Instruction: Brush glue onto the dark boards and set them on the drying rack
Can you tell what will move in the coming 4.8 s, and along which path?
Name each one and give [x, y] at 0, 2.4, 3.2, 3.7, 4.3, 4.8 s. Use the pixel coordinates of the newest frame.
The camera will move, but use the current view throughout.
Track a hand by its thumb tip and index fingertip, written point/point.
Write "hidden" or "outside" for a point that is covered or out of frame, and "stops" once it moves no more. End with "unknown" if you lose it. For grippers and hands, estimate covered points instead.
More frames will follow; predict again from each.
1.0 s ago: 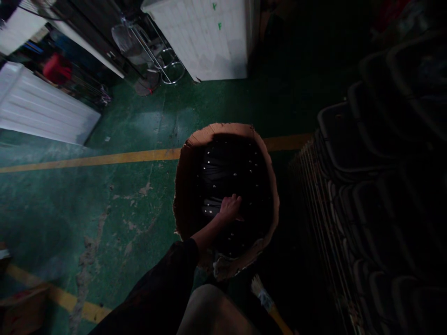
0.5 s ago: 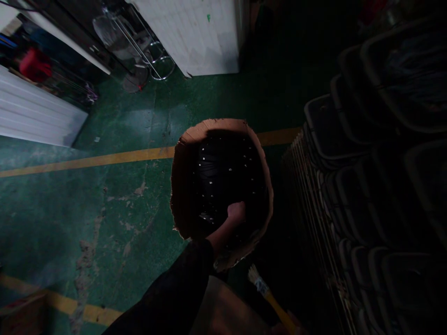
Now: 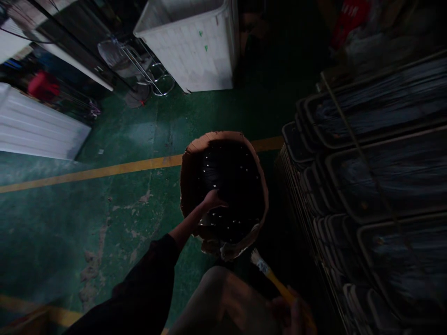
yellow-handled glue brush: [274, 278] hidden outside outside outside outside

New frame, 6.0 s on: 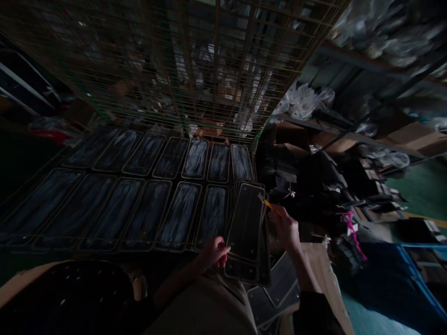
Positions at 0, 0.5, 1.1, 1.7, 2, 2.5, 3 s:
yellow-handled glue brush: [271, 207] [264, 210] [265, 204] [257, 253] [252, 213] [250, 204] [253, 244]
right hand: [274, 212]/[271, 207] [267, 216]/[264, 210] [268, 208]/[264, 203] [260, 258]/[252, 252] [258, 212]/[254, 211] [252, 207]/[248, 204] [260, 242]/[254, 241]

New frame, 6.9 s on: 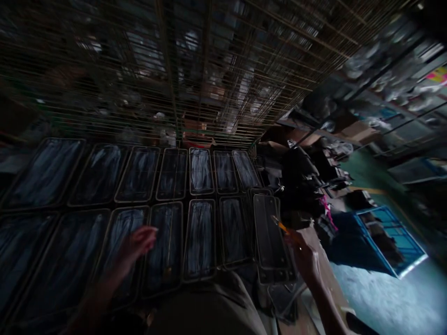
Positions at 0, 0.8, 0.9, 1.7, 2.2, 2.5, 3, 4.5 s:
yellow-handled glue brush: [284, 228] [296, 247] [302, 263] [285, 206] [283, 242] [290, 261] [283, 222] [295, 244]
left hand: [181, 237]/[179, 240] [269, 262]/[264, 271] [270, 264]/[265, 272] [268, 267]/[262, 268] [267, 266]/[261, 265] stops
right hand: [292, 238]/[288, 230] [302, 254]/[291, 247] [309, 271]/[297, 263] [290, 209]/[283, 205] [289, 246]/[280, 242] [297, 258]/[288, 257] [291, 218]/[284, 216] [304, 245]/[296, 242]

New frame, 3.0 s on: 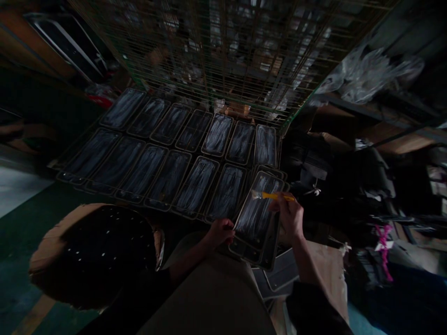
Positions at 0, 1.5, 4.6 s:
yellow-handled glue brush: [271, 196] [275, 224] [280, 202]
dark rectangular board: [258, 207] [258, 206] [146, 113]
left hand: [236, 232]/[233, 230] [238, 232]/[234, 229] [183, 171]/[183, 173]
right hand: [280, 194]/[276, 193] [283, 228]/[279, 224] [275, 217]/[277, 209]

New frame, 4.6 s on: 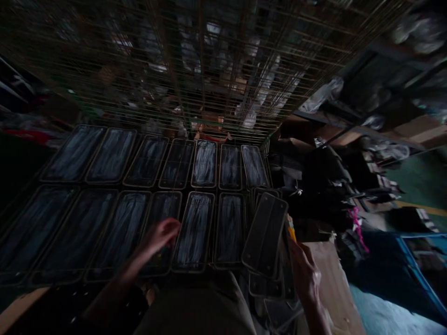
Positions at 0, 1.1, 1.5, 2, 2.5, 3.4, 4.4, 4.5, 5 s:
yellow-handled glue brush: [292, 234] [288, 286] [291, 223] [279, 264] [280, 232] [280, 223] [293, 271] [294, 261] [278, 287]
dark rectangular board: [265, 233] [272, 238] [272, 239] [272, 238] [271, 238] [271, 238] [276, 242] stops
left hand: [181, 224]/[179, 224] [254, 259]/[246, 262] [253, 260]/[247, 263] [254, 259]/[246, 262] [252, 261]/[248, 266] [250, 260]/[248, 265] [255, 260]/[249, 264] [255, 261]/[249, 263] [251, 260]/[250, 265]
right hand: [294, 254]/[291, 242] [295, 293]/[284, 283] [298, 225]/[292, 220] [288, 272]/[278, 263] [289, 229]/[283, 228] [290, 226]/[283, 222] [304, 279]/[295, 271] [304, 270]/[296, 262] [290, 295]/[282, 287]

